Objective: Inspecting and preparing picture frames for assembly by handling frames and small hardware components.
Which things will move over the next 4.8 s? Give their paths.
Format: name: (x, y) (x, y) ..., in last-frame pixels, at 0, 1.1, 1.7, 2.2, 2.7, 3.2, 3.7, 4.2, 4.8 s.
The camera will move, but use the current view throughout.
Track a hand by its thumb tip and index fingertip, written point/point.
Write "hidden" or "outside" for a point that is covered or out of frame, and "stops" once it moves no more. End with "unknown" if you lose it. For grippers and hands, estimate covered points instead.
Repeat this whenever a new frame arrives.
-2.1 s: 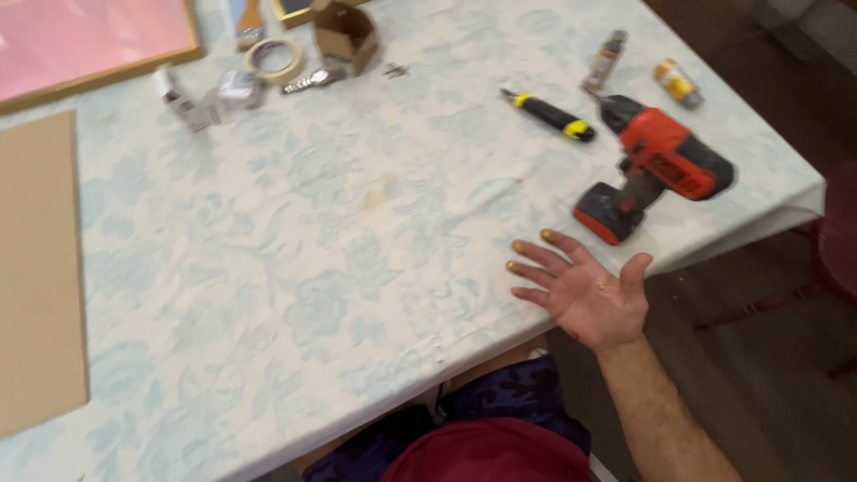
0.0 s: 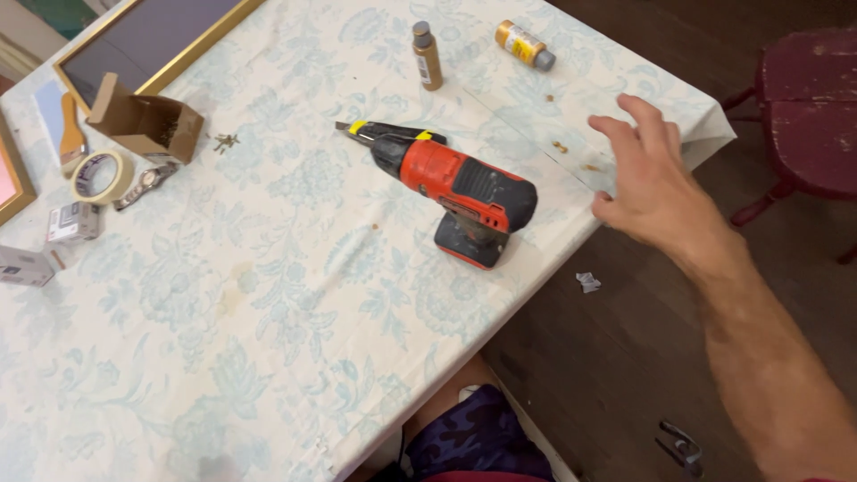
right hand: (604, 199)/(591, 124) (682, 274)/(757, 207) (740, 265)/(730, 206) (606, 260)/(687, 202) (611, 282)/(672, 226) (763, 264)/(693, 201) (596, 293)/(651, 227) (609, 244)/(661, 192) (612, 250)/(671, 197)

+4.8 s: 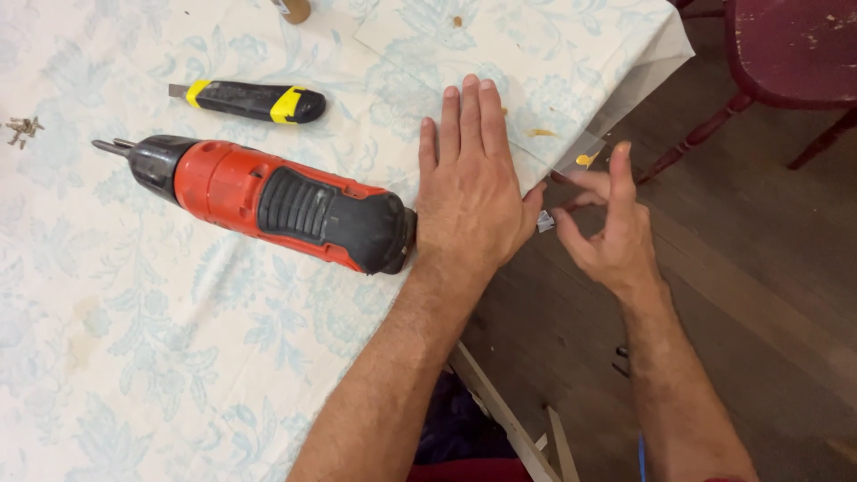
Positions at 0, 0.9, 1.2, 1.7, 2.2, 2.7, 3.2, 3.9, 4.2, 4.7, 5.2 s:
right hand: (557, 214)/(623, 148) (729, 215)/(647, 167) (571, 242)/(597, 156) (755, 211)/(629, 133) (635, 256)/(702, 103) (526, 202)/(601, 65) (533, 180)/(580, 58) outside/(800, 62) outside/(768, 65) outside/(724, 83) (690, 196)/(705, 85)

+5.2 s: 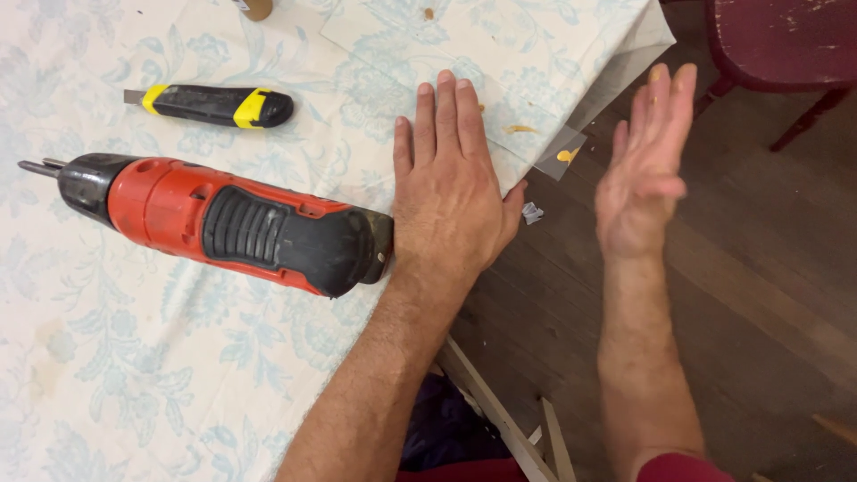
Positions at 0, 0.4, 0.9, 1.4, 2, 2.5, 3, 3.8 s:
right hand: (676, 193)/(688, 73) (600, 144)/(611, 65) (595, 161)/(559, 78) (590, 168)/(588, 120) (655, 195)/(568, 83) (591, 174)/(547, 93) (603, 140)/(509, 103) (805, 306)/(669, 162)

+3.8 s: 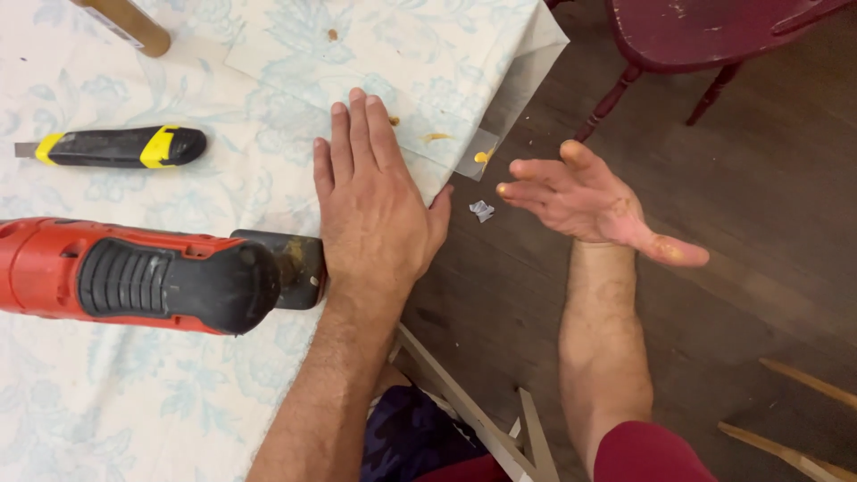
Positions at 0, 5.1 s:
left hand: (447, 188)/(371, 99) outside

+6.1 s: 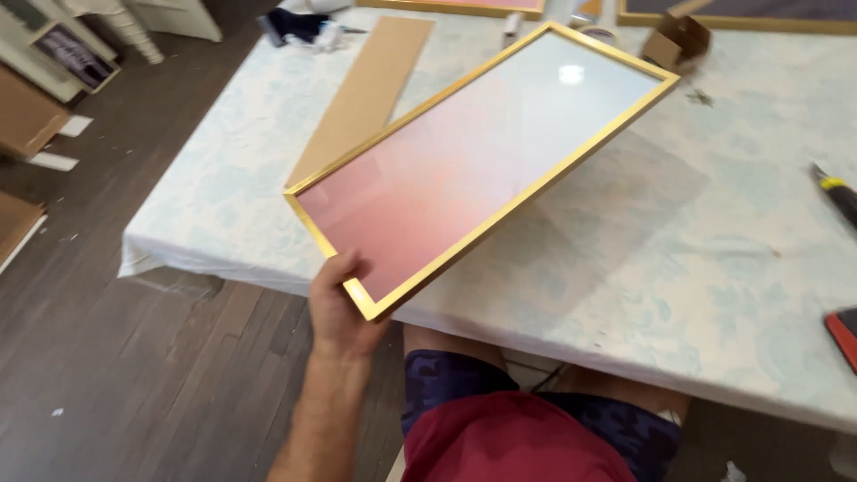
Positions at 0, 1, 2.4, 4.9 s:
long gold picture frame with pink-to-white gradient print: (475, 163) (559, 255) (598, 262) (586, 263)
left hand: (355, 256)/(362, 237) (378, 233)/(389, 218) (440, 162)/(456, 132) unknown

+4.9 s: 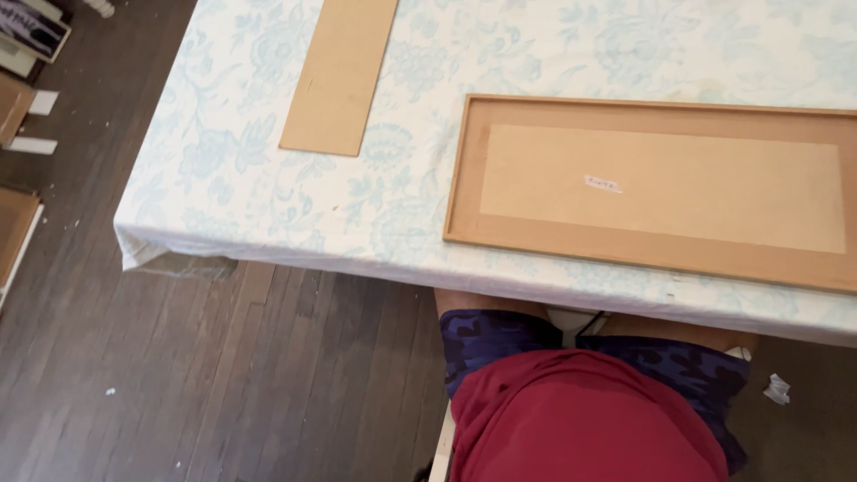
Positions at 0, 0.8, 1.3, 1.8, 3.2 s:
black fabric pouch with strap: hidden (341, 380) (559, 392) (536, 369) (384, 388)

